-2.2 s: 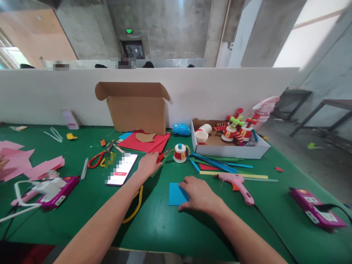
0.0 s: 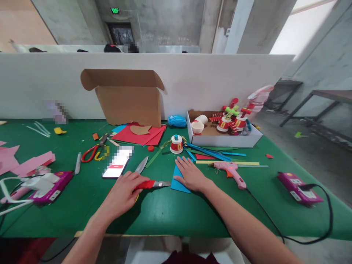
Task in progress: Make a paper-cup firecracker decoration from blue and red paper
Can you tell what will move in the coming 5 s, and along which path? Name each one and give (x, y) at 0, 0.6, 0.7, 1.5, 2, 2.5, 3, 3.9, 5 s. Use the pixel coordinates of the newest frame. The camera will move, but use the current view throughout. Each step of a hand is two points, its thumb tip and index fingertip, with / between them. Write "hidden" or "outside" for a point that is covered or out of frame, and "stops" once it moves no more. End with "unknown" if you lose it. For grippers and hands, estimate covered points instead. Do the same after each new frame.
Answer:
red utility knife: (151, 184) (151, 183) (151, 183) (153, 186) (157, 186) (158, 189) (163, 191) (171, 207) (151, 156)
left hand: (140, 187)/(150, 182) (139, 187)/(150, 182) (139, 186)/(150, 182) (144, 187)/(153, 184) (148, 187)/(157, 182) (150, 190)/(159, 185) (154, 193)/(163, 188) (159, 203)/(171, 199) (177, 165)/(182, 157)

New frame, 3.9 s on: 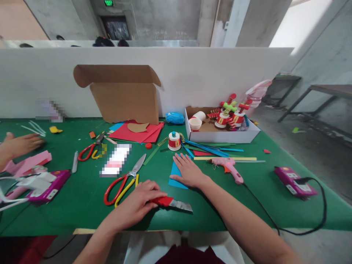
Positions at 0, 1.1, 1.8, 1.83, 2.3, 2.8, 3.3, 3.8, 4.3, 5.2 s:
red utility knife: (169, 202) (148, 154) stops
blue paper piece: (178, 175) (178, 171) (177, 172) (177, 171) (176, 164) (170, 147) (159, 142) (155, 140) (170, 151) (186, 151)
blue paper piece: hidden hidden hidden hidden (183, 171) (179, 164) (178, 165) (175, 165) (171, 175) (171, 175)
left hand: (157, 199)/(169, 195) (175, 161)/(180, 154) (174, 160)/(175, 158) (174, 160)/(175, 158) (173, 152)/(170, 151) (163, 136)/(158, 138) (151, 132)/(145, 135) (147, 132)/(140, 137) (164, 139)/(159, 140) (182, 154)/(177, 157)
right hand: (169, 177)/(172, 157) (192, 146)/(186, 146) (189, 147)/(184, 150) (189, 147)/(184, 150) (192, 142)/(186, 138) (180, 156)/(176, 151) (180, 162)/(180, 158) (181, 170)/(177, 171) (178, 159)/(179, 158) (190, 147)/(191, 139)

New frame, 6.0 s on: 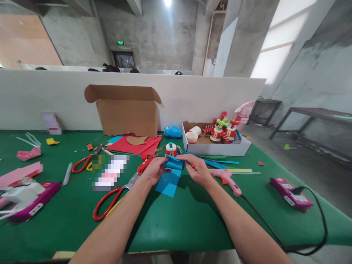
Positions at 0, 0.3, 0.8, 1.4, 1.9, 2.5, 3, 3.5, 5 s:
blue paper piece: (174, 163) (174, 164) (174, 156) (183, 154) (182, 156) (181, 156) (177, 156) (177, 157) (171, 163)
right hand: (184, 163)/(176, 159) (185, 163)/(176, 162) (189, 152)/(186, 154) (185, 156)/(186, 158) (183, 158)/(184, 159) (181, 159)/(182, 160) (181, 157)/(184, 164) (181, 158)/(186, 165) (175, 167)/(178, 171)

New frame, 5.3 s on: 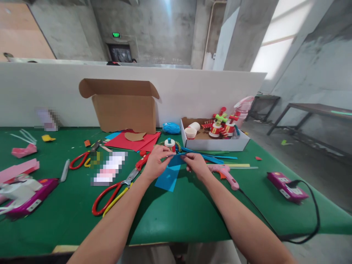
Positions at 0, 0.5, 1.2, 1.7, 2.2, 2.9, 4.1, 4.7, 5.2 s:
blue paper piece: (175, 160) (182, 157) (182, 151) (181, 153) (181, 153) (181, 153) (181, 149) (186, 154) (174, 148)
left hand: (173, 155)/(177, 154) (173, 161)/(180, 161) (171, 151)/(173, 149) (173, 156)/(175, 156) (173, 155)/(174, 156) (174, 154)/(174, 158) (174, 155)/(173, 159) (179, 159)/(177, 165) (170, 150)/(164, 158)
right hand: (179, 156)/(184, 162) (184, 151)/(185, 155) (187, 148)/(186, 150) (186, 149)/(184, 150) (185, 150)/(185, 147) (186, 149)/(187, 150) (184, 152)/(182, 144) (189, 150)/(184, 144) (188, 148)/(186, 146)

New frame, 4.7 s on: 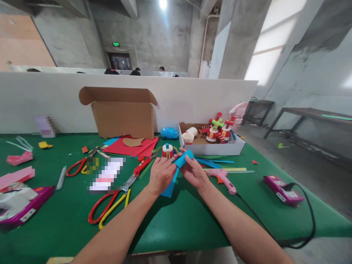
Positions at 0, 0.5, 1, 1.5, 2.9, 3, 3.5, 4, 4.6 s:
blue paper piece: (183, 159) (172, 153) (176, 156) (176, 156) (173, 157) (173, 158) (175, 157) (176, 158) (176, 161)
left hand: (176, 164)/(175, 170) (167, 155)/(162, 163) (172, 158)/(167, 165) (172, 158)/(168, 164) (169, 159)/(162, 164) (168, 160)/(161, 164) (169, 156)/(164, 164) (171, 159)/(170, 159) (171, 160)/(172, 160)
right hand: (186, 155)/(181, 149) (185, 153)/(184, 151) (180, 159)/(186, 166) (180, 159)/(184, 164) (179, 159)/(179, 159) (178, 160)/(178, 161) (179, 159)/(181, 162) (180, 157)/(184, 162) (178, 161)/(181, 165)

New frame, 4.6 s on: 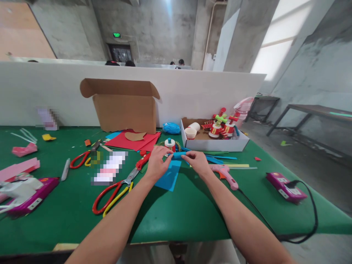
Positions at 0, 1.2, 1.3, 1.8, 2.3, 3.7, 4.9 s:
blue paper piece: (179, 155) (177, 159) (178, 159) (180, 158) (176, 153) (227, 136) (205, 158)
pink hot glue gun: (225, 173) (225, 173) (225, 173) (225, 173) (225, 173) hidden (182, 151)
left hand: (174, 155)/(175, 155) (177, 166)/(179, 153) (176, 167)/(179, 155) (176, 161)/(180, 158) (176, 154)/(170, 151) unknown
right hand: (181, 155)/(184, 160) (181, 160)/(182, 163) (182, 158)/(184, 162) (183, 155)/(186, 159) (179, 152)/(177, 151) (222, 132)/(223, 129) (201, 154)/(202, 153)

